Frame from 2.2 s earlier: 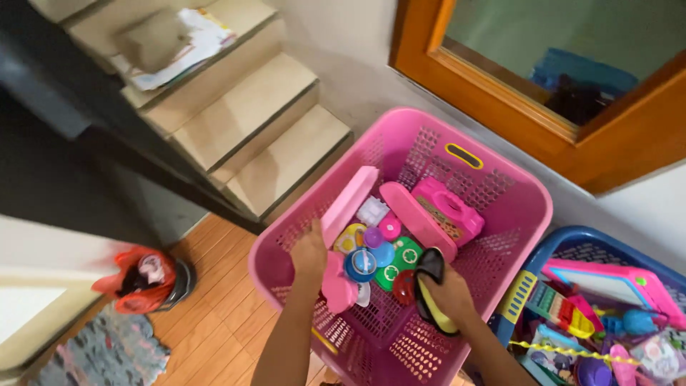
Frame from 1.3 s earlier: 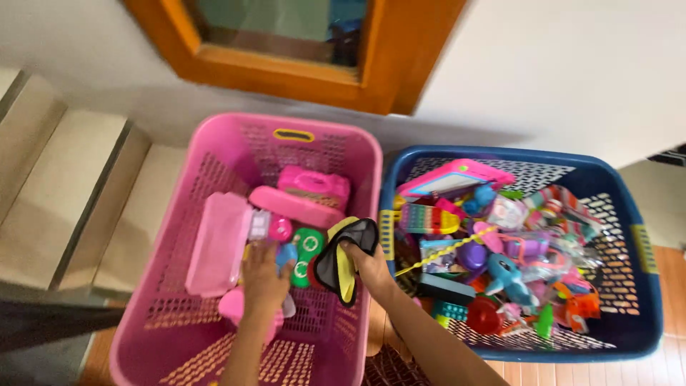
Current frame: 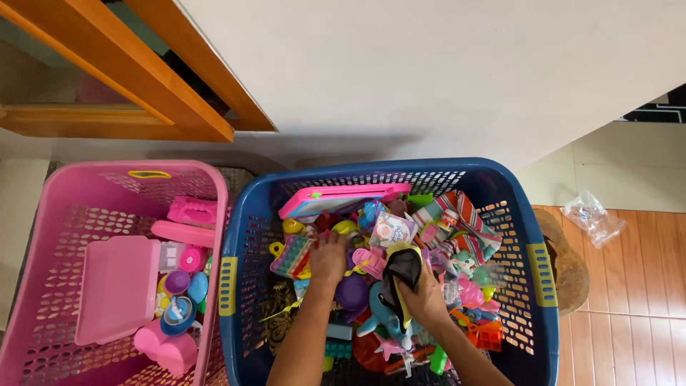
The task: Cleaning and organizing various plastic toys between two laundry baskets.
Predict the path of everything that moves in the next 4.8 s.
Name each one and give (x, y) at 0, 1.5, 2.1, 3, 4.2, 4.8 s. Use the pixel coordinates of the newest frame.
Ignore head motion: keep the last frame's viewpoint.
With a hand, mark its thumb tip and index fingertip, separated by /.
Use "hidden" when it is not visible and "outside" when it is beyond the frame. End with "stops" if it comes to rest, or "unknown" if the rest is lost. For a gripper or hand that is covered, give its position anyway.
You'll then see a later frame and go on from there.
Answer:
yellow and black cloth: (401, 279) (231, 331) (329, 276) (258, 346) (343, 263) (425, 317)
small hot pink toy: hidden hidden (284, 285) hidden (182, 265) (193, 280)
left hand: (346, 245)/(344, 237) (251, 291)/(274, 274) (258, 320)/(260, 281) (263, 307)/(268, 286) (179, 285)/(172, 271) (349, 308)/(359, 290)
right hand: (400, 280)/(406, 258) (254, 370)/(225, 332) (333, 269)/(326, 257) (258, 344)/(248, 312) (352, 252)/(346, 240) (453, 313)/(436, 298)

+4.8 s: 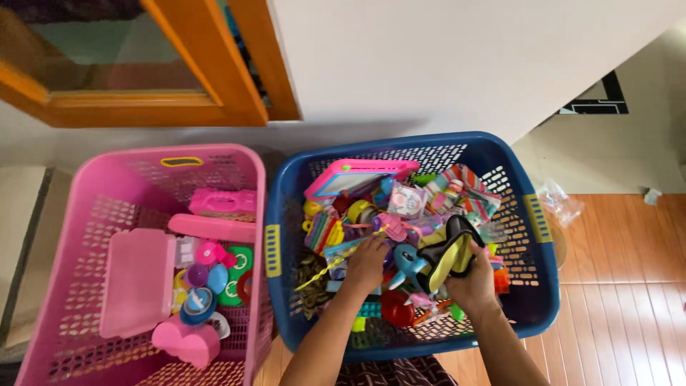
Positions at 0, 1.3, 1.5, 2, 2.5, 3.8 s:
yellow and black cloth: (450, 252) (350, 234) (331, 263) (375, 240) (342, 251) (368, 220)
purple toy pan: hidden hidden (330, 224) (340, 218) (331, 201) (335, 218)
left hand: (379, 262)/(387, 244) (315, 215)/(335, 206) (313, 217)/(343, 212) (319, 230)/(335, 221) (337, 235)/(340, 226) (327, 246)/(325, 253)
right hand: (474, 242)/(457, 236) (356, 253)/(338, 227) (344, 278)/(328, 247) (349, 247)/(348, 234) (333, 255)/(351, 222) (348, 215)/(351, 203)

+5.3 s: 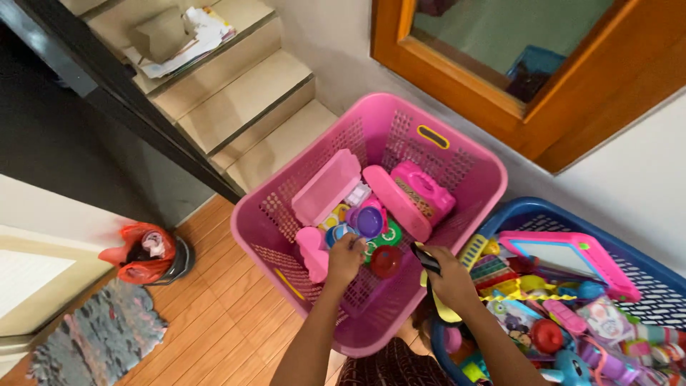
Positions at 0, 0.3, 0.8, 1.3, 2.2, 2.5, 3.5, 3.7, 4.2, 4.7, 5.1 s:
yellow and black cloth: (432, 277) (436, 282) (528, 310) (567, 379) (589, 319) (557, 314) (633, 320) (585, 296) (573, 295) (540, 271) (462, 248)
purple toy pan: (369, 222) (344, 227) (317, 251) stops
small red toy lid: (547, 337) (547, 337) (549, 332) (551, 328) hidden hidden (573, 285) (564, 282) (541, 274) (518, 266) (449, 256)
left hand: (364, 239)/(363, 245) (346, 235)/(341, 230) (436, 248)/(434, 238) (535, 335)/(546, 321) (541, 282)/(568, 300) (535, 281)/(555, 294) (545, 287)/(540, 279) (549, 300)/(556, 297) (544, 305)/(553, 303) (494, 273)/(501, 268) (442, 269)/(444, 265)
right hand: (427, 268)/(424, 246) (429, 269)/(432, 257) (527, 298)/(523, 307) (573, 370)/(584, 364) (580, 348)/(601, 319) (559, 350)/(558, 312) (632, 305)/(611, 300) (570, 306)/(612, 285) (567, 292)/(584, 278) (537, 270)/(534, 258) (465, 234)/(458, 239)

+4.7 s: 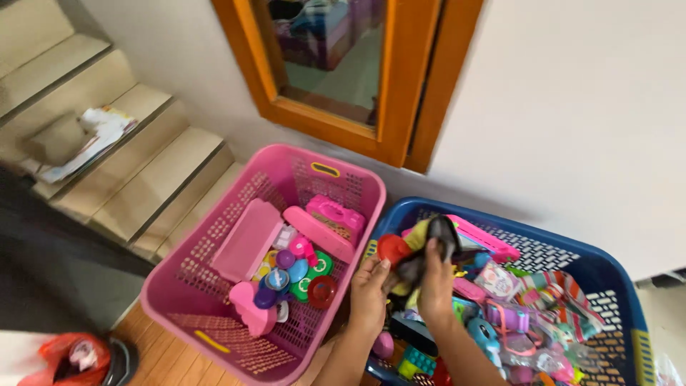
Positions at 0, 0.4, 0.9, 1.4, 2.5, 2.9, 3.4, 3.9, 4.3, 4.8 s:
yellow and black cloth: (426, 249) (369, 249) (352, 271) (375, 276) (540, 350) (560, 336) (483, 299) (474, 279) (493, 283) (505, 271)
small red toy lid: (392, 249) (362, 260) (297, 279) (320, 262) hidden hidden (324, 261) stops
purple and blue boxy toy: (508, 317) (508, 317) (508, 317) (508, 317) (527, 303) (541, 298) (466, 256) (458, 259) (465, 258) (465, 261)
left hand: (385, 262)/(392, 256) (350, 271)/(352, 268) (284, 276)/(281, 271) (313, 253)/(312, 245) (511, 310)/(514, 284) (509, 296)/(529, 285) (458, 248)/(461, 246) (451, 253)/(456, 245) (446, 244)/(457, 246) (451, 243)/(459, 247)
right hand: (420, 249)/(421, 240) (366, 236)/(366, 243) (347, 261)/(356, 257) (377, 262)/(381, 265) (543, 341)/(556, 340) (580, 316)/(551, 318) (481, 289)/(489, 277) (477, 294)/(472, 262) (491, 276)/(485, 263) (502, 279)/(501, 245)

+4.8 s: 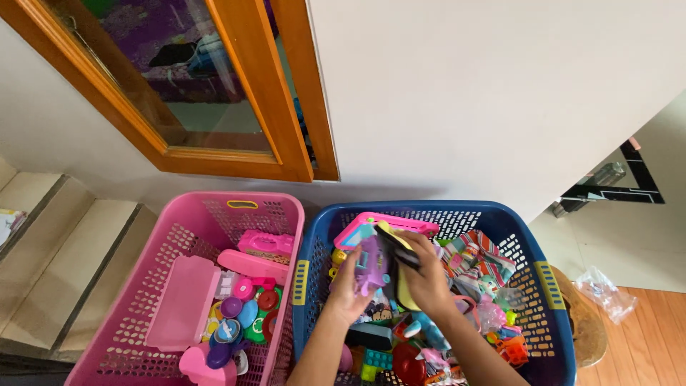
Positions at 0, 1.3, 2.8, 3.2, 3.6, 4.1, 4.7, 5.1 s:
yellow and black cloth: (401, 262) (396, 252) (320, 275) (254, 306) (274, 288) (272, 289) (426, 277) (412, 307)
purple and blue boxy toy: (370, 263) (387, 279) (297, 281) (263, 298) (246, 316) (263, 295) (253, 290) (253, 290)
blue cartoon-printed flat case: (377, 298) (377, 298) (377, 298) (377, 298) (377, 298) (377, 298) (377, 298) (395, 279)
yellow twisted stick: (334, 284) (334, 284) (334, 284) (334, 284) (334, 284) (334, 284) (334, 284) (347, 272)
left hand: (356, 249)/(370, 249) (397, 297)/(382, 259) (258, 288)/(281, 272) (210, 307)/(229, 297) (217, 308)/(215, 312) (226, 304)/(220, 301) (372, 311)/(375, 301) (375, 305)/(388, 286)
right hand: (401, 270)/(392, 240) (391, 258)/(393, 246) (321, 262)/(321, 267) (255, 302)/(262, 296) (278, 291)/(273, 276) (280, 296)/(273, 278) (431, 274)/(434, 268) (423, 336)/(408, 319)

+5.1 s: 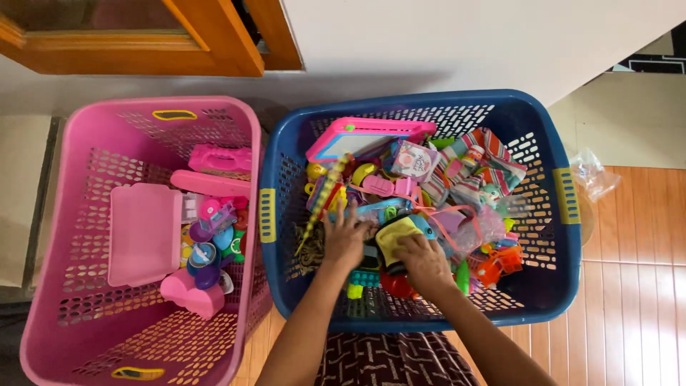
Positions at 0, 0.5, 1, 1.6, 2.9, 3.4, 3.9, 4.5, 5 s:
yellow and black cloth: (399, 239) (424, 226) (420, 226) (444, 200) (434, 173) (435, 193) (381, 235) (392, 204) (390, 216)
green plastic cup: hidden hidden (368, 205) (367, 198) (352, 212) (354, 221) (345, 229) (380, 223) (370, 223)
blue cartoon-printed flat case: (379, 212) (371, 190) (390, 235) (390, 235) (390, 235) (390, 235) hidden hidden hidden
yellow twisted stick: (322, 202) (306, 221) stops
left hand: (357, 239)/(371, 217) (363, 231)/(356, 233) (353, 203)/(355, 211) (339, 197)/(348, 193) (326, 196)/(349, 189) (350, 203)/(321, 179) (336, 195)/(356, 184) (355, 206)/(366, 197) (348, 199)/(364, 191)
right hand: (411, 269)/(394, 253) (438, 253)/(426, 229) (430, 254)/(420, 232) (445, 205)/(448, 190) (444, 136)/(449, 143) (436, 153)/(441, 167) (367, 213)/(371, 207) (389, 181)/(379, 172) (382, 190)/(369, 184)

